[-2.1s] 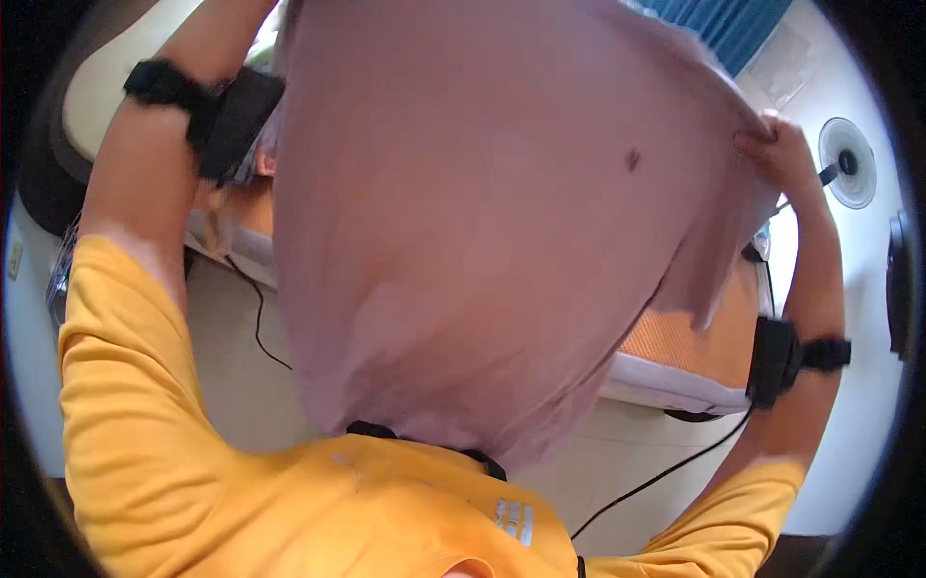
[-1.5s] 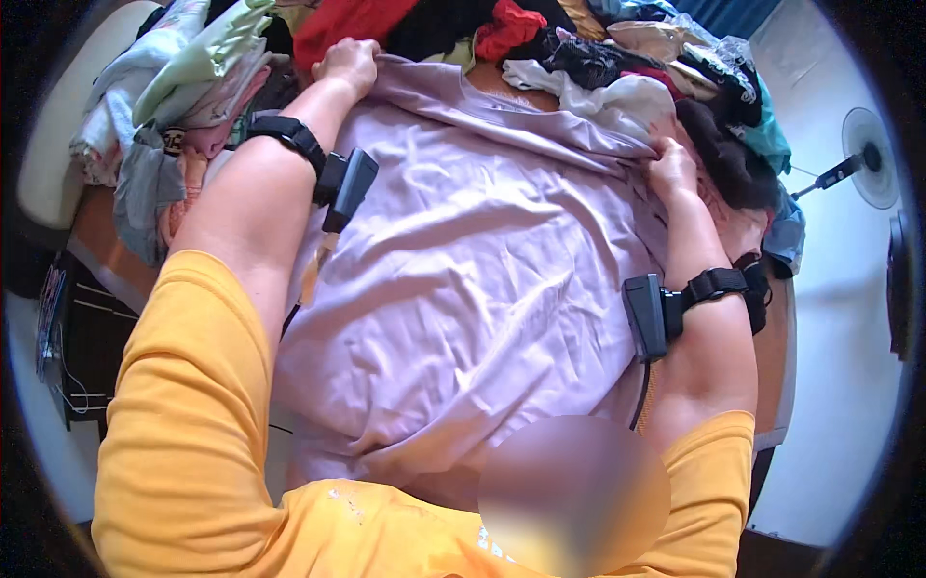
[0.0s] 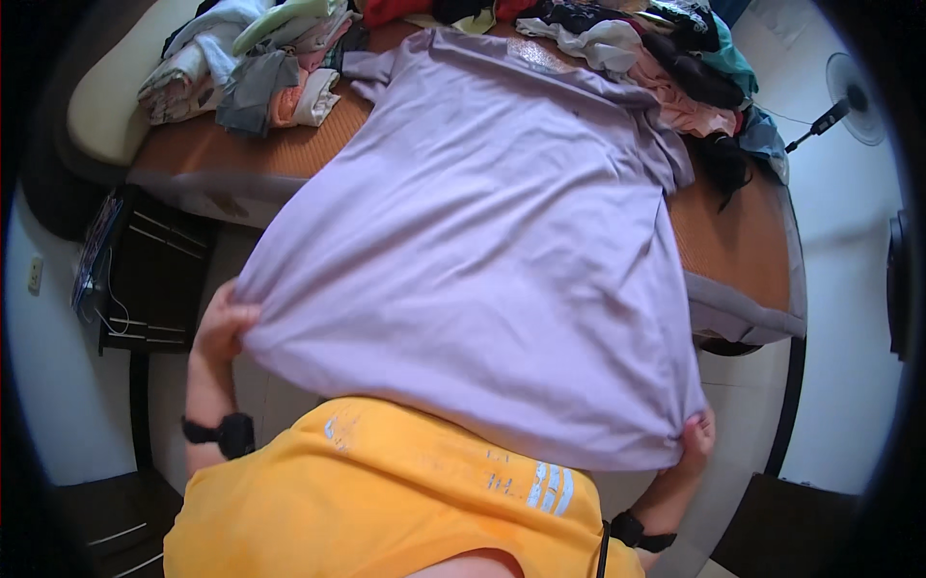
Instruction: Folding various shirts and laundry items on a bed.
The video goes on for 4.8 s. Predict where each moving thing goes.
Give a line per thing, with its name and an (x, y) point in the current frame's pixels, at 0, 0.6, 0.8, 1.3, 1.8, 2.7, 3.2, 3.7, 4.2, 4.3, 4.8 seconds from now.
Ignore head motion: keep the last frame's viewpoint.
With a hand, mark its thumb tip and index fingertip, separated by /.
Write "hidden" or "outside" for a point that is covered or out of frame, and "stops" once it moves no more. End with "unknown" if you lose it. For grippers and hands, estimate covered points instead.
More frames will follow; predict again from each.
lavender T-shirt: (485, 231) (530, 198) (534, 196) (564, 186) (553, 178) (503, 185) (466, 205) (458, 179) (475, 197) (473, 199) (486, 191)
left hand: (261, 312)/(279, 279) (519, 105)/(515, 97) (579, 93)/(559, 73) (592, 70)/(585, 48) (595, 93)/(605, 71) (477, 46)/(479, 32) (371, 84)/(364, 69) (431, 17)/(421, 29) (418, 122)/(415, 95) (403, 135)/(407, 124) (432, 65)/(411, 65)
right hand: (691, 414)/(676, 391) (686, 211)/(707, 206) (677, 202)/(697, 200) (722, 182)/(729, 181) (642, 146)/(646, 119) (580, 84)/(596, 67) (429, 86)/(440, 59) (440, 62)/(444, 52) (482, 94)/(493, 75) (484, 94)/(489, 74) (555, 75)/(563, 62)

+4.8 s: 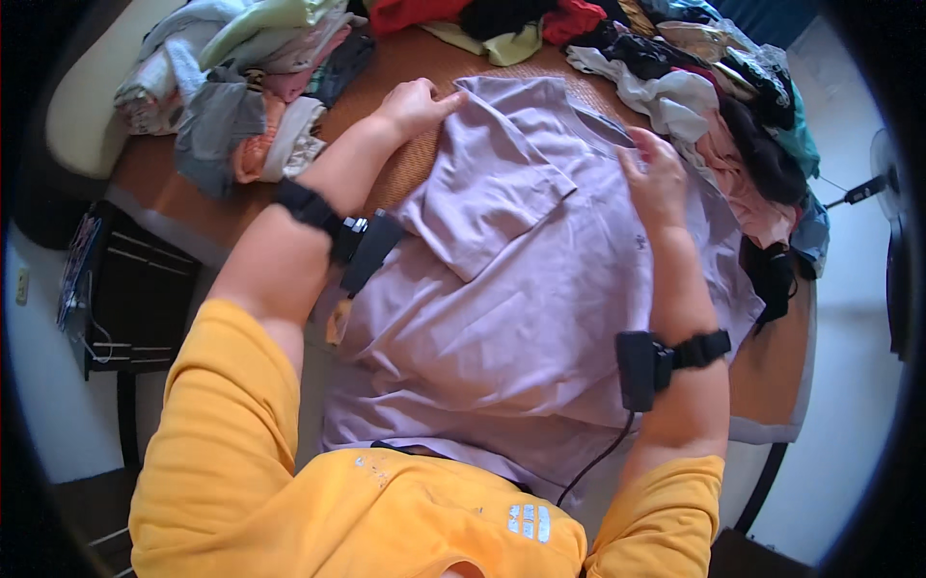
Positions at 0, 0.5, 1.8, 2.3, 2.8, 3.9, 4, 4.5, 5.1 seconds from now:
lavender T-shirt: (506, 289) (531, 285) (525, 288) (514, 305) (486, 293) (481, 424) (485, 420) (494, 443) (510, 264)
left hand: (461, 105)/(433, 97) (406, 57)/(390, 49) (643, 242)/(637, 184) (526, 268)/(553, 218) (362, 158)/(356, 164) (192, 474)/(204, 462) (192, 469)/(207, 459) (170, 420)/(166, 399) (315, 226)/(345, 242)
right hand: (620, 150)/(633, 132) (728, 304)/(746, 302) (645, 196)/(663, 170) (649, 286)/(660, 244) (684, 287)/(687, 261) outside/(668, 567) outside/(663, 567) (701, 552)/(698, 547) (688, 351)/(673, 348)

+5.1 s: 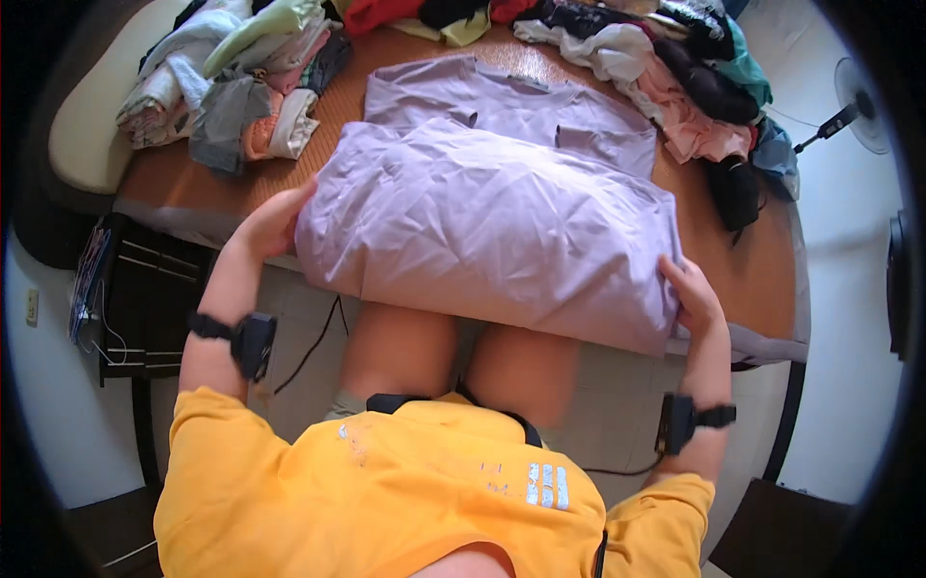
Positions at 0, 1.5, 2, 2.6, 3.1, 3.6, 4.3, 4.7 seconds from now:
lavender T-shirt: (492, 202) (507, 219) (509, 189) (516, 192) (501, 196) (498, 192) (512, 159) (536, 163)
left hand: (324, 177)/(349, 194) (301, 155)/(308, 147) (381, 106)/(376, 105) (379, 102)/(369, 95) (425, 197)/(408, 156) (383, 99)/(379, 105) (374, 204)/(358, 199) (373, 175)/(365, 162)
right hand: (666, 257)/(654, 262) (764, 279)/(762, 264) (669, 173)/(684, 164) (684, 271)/(702, 240) (615, 179)/(629, 154) (628, 135)/(637, 133) (382, 120)/(390, 111) (389, 108)/(395, 89)

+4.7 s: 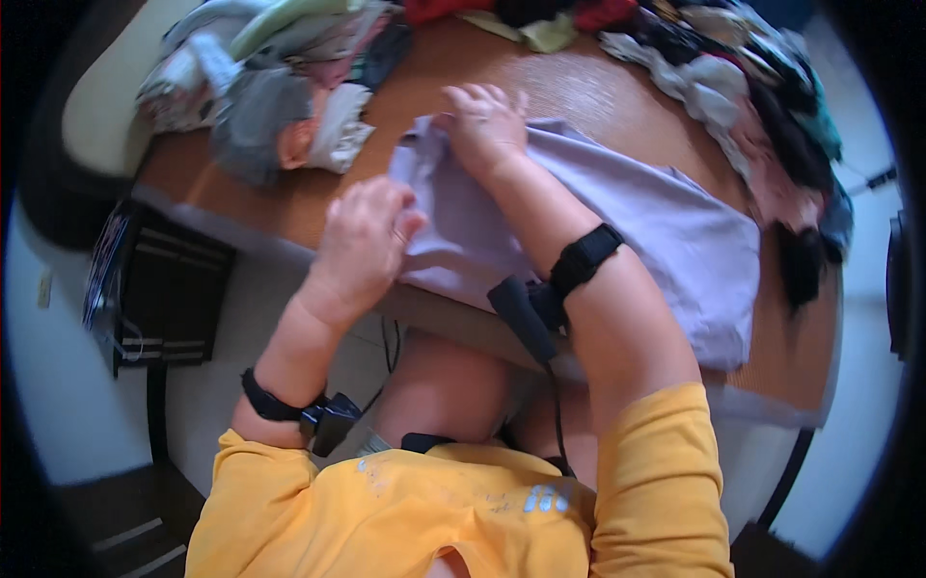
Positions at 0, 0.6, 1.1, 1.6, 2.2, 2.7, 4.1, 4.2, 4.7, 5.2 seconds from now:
lavender T-shirt: (608, 202) (616, 256) (639, 268) (691, 286) (690, 289) (709, 294) (502, 162) (492, 174) outside outside
left hand: (428, 219)/(417, 199) (512, 172)/(489, 120) (434, 185)/(393, 161) (600, 157)/(590, 156) (592, 205)/(555, 172) (641, 193)/(636, 186) (492, 142)/(479, 141) (507, 138)/(511, 137) outside (246, 38)/(249, 10)
right hand: (443, 120)/(450, 96) (695, 225)/(716, 196) (696, 263)/(724, 238) (634, 170)/(578, 156) (705, 295)/(708, 261) (634, 214)/(665, 189) (524, 250)/(536, 177) (531, 257)/(540, 180) (545, 244)/(552, 191) (576, 234)/(590, 179)

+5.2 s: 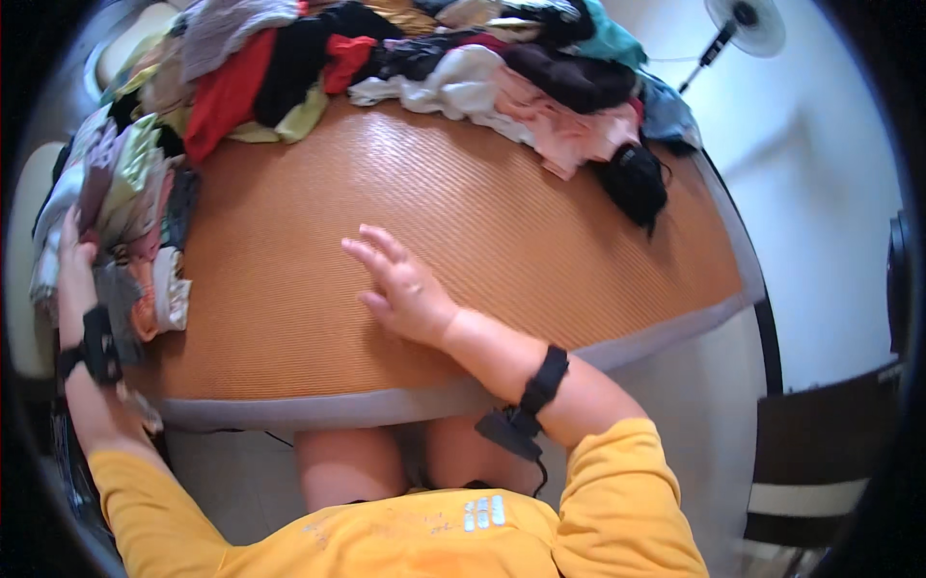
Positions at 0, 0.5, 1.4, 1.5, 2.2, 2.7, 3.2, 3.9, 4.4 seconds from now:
lavender T-shirt: (98, 173) (83, 210) stops
pink T-shirt: (567, 127) (566, 124) (412, 207) (399, 221) (344, 288) (393, 300) (385, 292) (388, 279) (378, 275)
white garment: (456, 84) (456, 84) (456, 84) (456, 84) (456, 84) (456, 84) (491, 104) (536, 147) (540, 139)
left hand: (83, 230)/(78, 201) (392, 254)/(390, 240) (358, 244)/(358, 213) (340, 245)/(340, 208) (270, 281)/(247, 231) (349, 235)/(339, 174) (330, 319)/(294, 264) (272, 246)/(243, 221) (250, 233)/(240, 228)
right hand: (370, 295)/(352, 244) (576, 165)/(584, 140) (373, 354)/(351, 312) (423, 303)/(410, 264) (364, 380)/(341, 369) (485, 268)/(502, 226) (576, 170)/(593, 165) (539, 221)/(552, 211) (525, 163)/(506, 148)

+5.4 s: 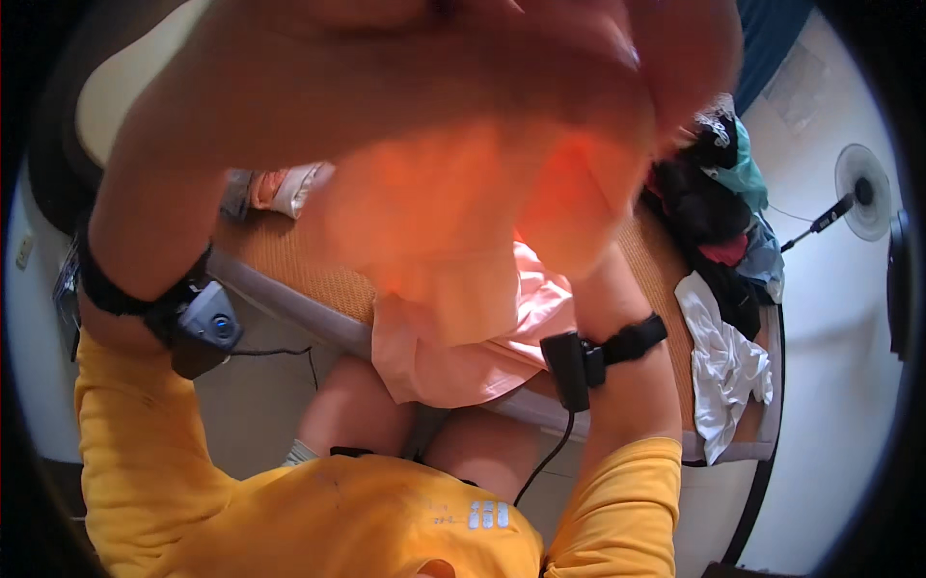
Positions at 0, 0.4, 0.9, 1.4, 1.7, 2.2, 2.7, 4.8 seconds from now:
pink T-shirt: (463, 231) (395, 201) (196, 458) outside (472, 385) (478, 304) (489, 306) (485, 321)
right hand: (491, 216)/(474, 165) (651, 332)/(601, 287) (505, 491)/(493, 464) unknown

